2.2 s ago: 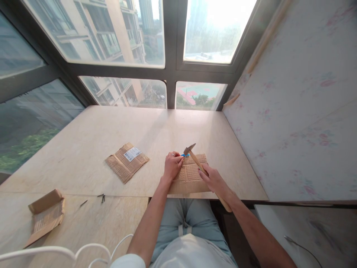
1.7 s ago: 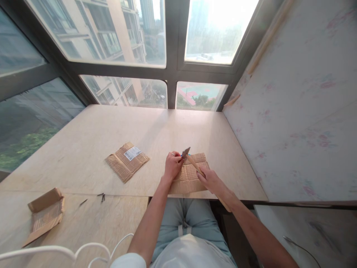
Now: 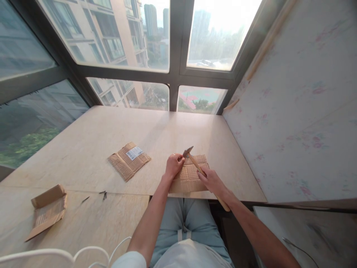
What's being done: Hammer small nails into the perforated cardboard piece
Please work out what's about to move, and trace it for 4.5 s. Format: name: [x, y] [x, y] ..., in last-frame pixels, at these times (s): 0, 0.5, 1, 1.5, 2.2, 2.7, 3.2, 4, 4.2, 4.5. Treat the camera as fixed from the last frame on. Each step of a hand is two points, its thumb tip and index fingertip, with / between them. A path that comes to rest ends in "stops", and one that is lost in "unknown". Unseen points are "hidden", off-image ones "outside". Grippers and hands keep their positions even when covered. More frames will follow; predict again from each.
wooden-handled hammer: [202, 173] [210, 174] [208, 169] [208, 168] [204, 168] [204, 167] [204, 167] [204, 166] [206, 165] [210, 160]
left hand: [183, 158]/[185, 159] [175, 156]/[175, 151] [176, 158]/[174, 159] [178, 158]/[175, 158] [180, 156]/[184, 151] [184, 154]/[187, 154] [184, 154]/[187, 156] [184, 155]/[187, 155] [182, 155]/[185, 154] [179, 156]/[172, 150]
right hand: [198, 172]/[200, 177] [204, 173]/[204, 175] [203, 169]/[201, 172] [203, 168]/[203, 171] [199, 168]/[201, 171] [200, 167]/[199, 168] [198, 166]/[200, 168] [199, 166]/[200, 168] [201, 165]/[201, 167] [205, 159]/[206, 163]

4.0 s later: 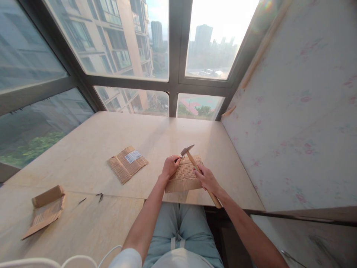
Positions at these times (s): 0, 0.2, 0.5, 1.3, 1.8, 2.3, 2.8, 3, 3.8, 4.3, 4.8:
wooden-handled hammer: [199, 170] [200, 169] [204, 165] [213, 167] [201, 170] [201, 171] [199, 174] [204, 173] [202, 171] [202, 172] [203, 174]
left hand: [180, 159]/[183, 159] [178, 159]/[181, 158] [175, 160]/[168, 154] [188, 171]/[186, 164] stops
right hand: [194, 170]/[194, 172] [195, 169]/[195, 171] [199, 163]/[200, 167] [207, 164]/[205, 166] [195, 170]/[198, 174] [196, 170]/[198, 174] [193, 171]/[196, 176] [198, 171]/[199, 175] stops

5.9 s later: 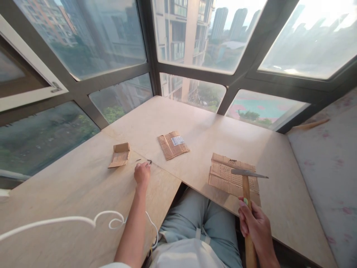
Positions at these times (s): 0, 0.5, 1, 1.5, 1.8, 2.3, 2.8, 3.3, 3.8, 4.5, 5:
wooden-handled hammer: [248, 208] [248, 209] [275, 226] [275, 223] [272, 217] [267, 211] [274, 201] [266, 187] [249, 181] [262, 184] [273, 193]
small black nail: [150, 163] [158, 158] [220, 152] [231, 154] [232, 156] [233, 157] [233, 157] [232, 157] [231, 157] [231, 156] [233, 158]
left hand: [148, 165]/[148, 164] [158, 160]/[158, 159] [218, 152]/[220, 153] [228, 155]/[230, 155] [229, 156]/[231, 157] [229, 158]/[232, 159] [228, 157]/[232, 158] [228, 157]/[232, 153] [226, 158]/[228, 148] [227, 157]/[230, 152] [226, 158]/[227, 152]
right hand: [240, 202]/[238, 199] [240, 199]/[238, 197] [267, 210]/[262, 208] [269, 210]/[261, 207] [266, 204]/[259, 203] [262, 201]/[255, 199] [267, 190]/[262, 189] [259, 181]/[254, 181] [243, 176]/[241, 180] [253, 177]/[252, 178] [262, 183]/[267, 189]

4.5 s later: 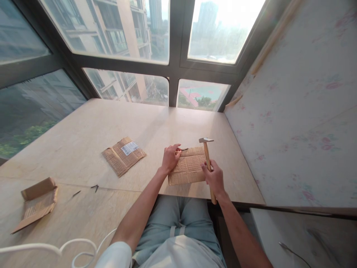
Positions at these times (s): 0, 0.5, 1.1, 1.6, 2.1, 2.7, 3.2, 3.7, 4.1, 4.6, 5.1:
wooden-handled hammer: [209, 166] [219, 169] [222, 172] [223, 177] [224, 174] [205, 170] [203, 169] [203, 171] stops
perforated cardboard piece: [187, 166] [190, 165] [190, 166] [191, 170] stops
small black nail: [181, 150] [183, 152] [183, 152] [183, 152] [185, 155] stops
left hand: [180, 151]/[182, 145] [179, 152]/[179, 146] [172, 154]/[169, 151] [173, 157]/[170, 155] [185, 157]/[185, 154] [183, 154]/[185, 155] [183, 155]/[186, 155] [183, 155]/[186, 157] stops
right hand: [202, 163]/[203, 163] [210, 164]/[215, 168] [212, 168]/[217, 170] [214, 173]/[218, 175] [216, 168]/[216, 171] [198, 168]/[199, 173] [197, 168]/[199, 174] [196, 170]/[199, 175] stops

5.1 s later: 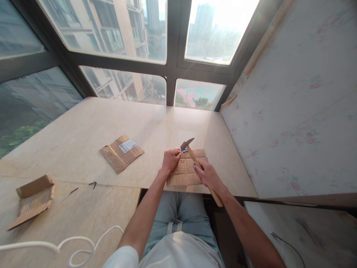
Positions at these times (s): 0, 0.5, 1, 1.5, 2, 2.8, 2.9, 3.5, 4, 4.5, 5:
wooden-handled hammer: [200, 167] [199, 169] [201, 168] [201, 171] [197, 172] [209, 167] [210, 164] [214, 160] [213, 157] [214, 161] [215, 161]
left hand: [181, 153]/[184, 155] [181, 154]/[184, 156] [181, 155]/[184, 154] [178, 159]/[174, 150] [178, 158]/[174, 151] [184, 156]/[183, 150] [186, 155]/[186, 151] [182, 153]/[184, 153] [181, 153]/[183, 155] [181, 153]/[183, 155] [176, 152]/[177, 149]
right hand: [194, 166]/[196, 170] [194, 167]/[197, 171] [195, 167]/[198, 172] [195, 168]/[197, 172] [193, 171]/[195, 174] [202, 164]/[202, 167] [203, 161]/[203, 164] [207, 156]/[208, 158] [204, 157]/[208, 157] [205, 158]/[210, 159] [205, 159]/[210, 159]

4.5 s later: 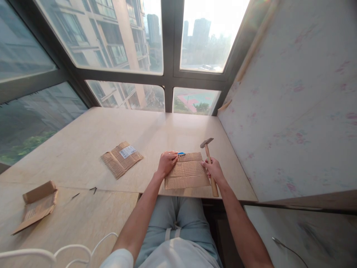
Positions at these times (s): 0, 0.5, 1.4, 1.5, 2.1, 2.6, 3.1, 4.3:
wooden-handled hammer: [210, 164] [211, 164] [228, 192] [229, 195] [226, 196] [231, 202] [233, 198] [223, 181]
small black nail: [95, 191] [95, 191] [93, 192] [93, 193] [112, 174] [180, 149] [187, 150] [187, 152]
left hand: [178, 157]/[180, 158] [173, 156]/[174, 153] [93, 194]/[95, 193] [93, 194]/[96, 193] [117, 173]/[116, 170] [183, 150]/[181, 148] [188, 151]/[190, 151] [187, 153]/[189, 151]
right hand: [201, 162]/[206, 162] [201, 162]/[206, 162] [216, 183]/[218, 182] [216, 186]/[219, 186] [214, 186]/[216, 186] [222, 189]/[222, 191] [225, 185]/[225, 188] [218, 172]/[214, 176]

